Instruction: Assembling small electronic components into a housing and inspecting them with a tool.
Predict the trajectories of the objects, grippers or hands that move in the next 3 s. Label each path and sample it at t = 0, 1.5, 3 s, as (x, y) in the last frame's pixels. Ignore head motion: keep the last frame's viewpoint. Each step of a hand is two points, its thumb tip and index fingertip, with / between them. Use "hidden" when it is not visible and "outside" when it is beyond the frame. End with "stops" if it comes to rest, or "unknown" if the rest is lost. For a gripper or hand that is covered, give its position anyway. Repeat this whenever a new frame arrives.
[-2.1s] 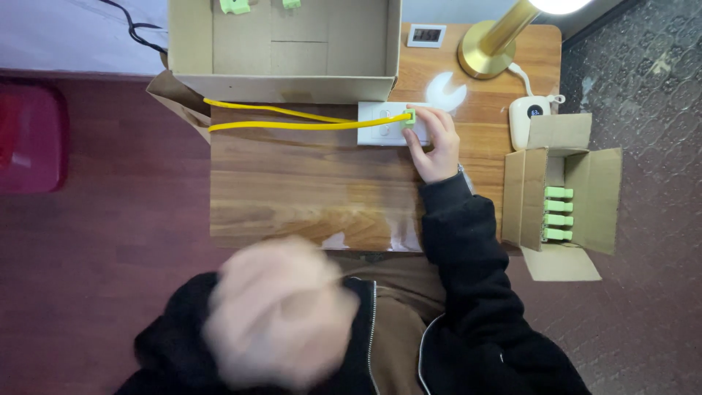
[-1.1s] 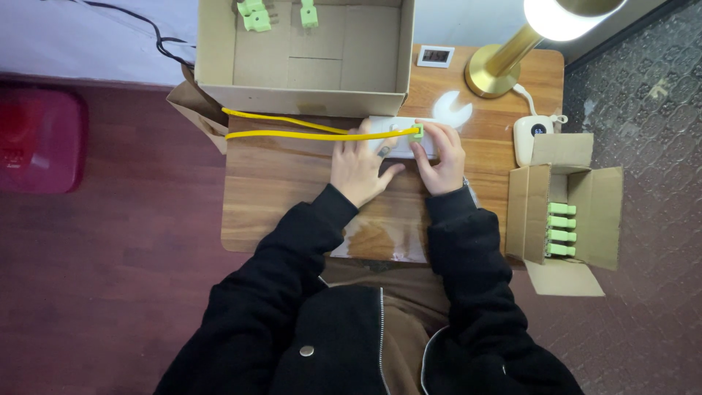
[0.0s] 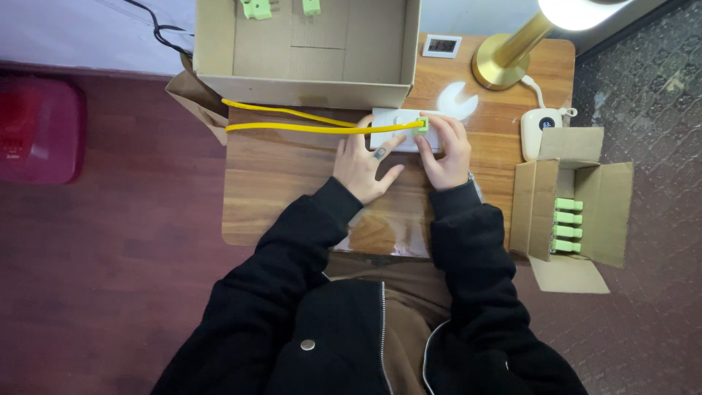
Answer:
green plug with yellow cable: (421, 125) (426, 125) (399, 195)
left hand: (401, 167)/(403, 135) (394, 152)/(388, 118) (401, 204)/(395, 190)
right hand: (416, 135)/(423, 116) (424, 128)/(422, 112) (470, 196)/(485, 197)

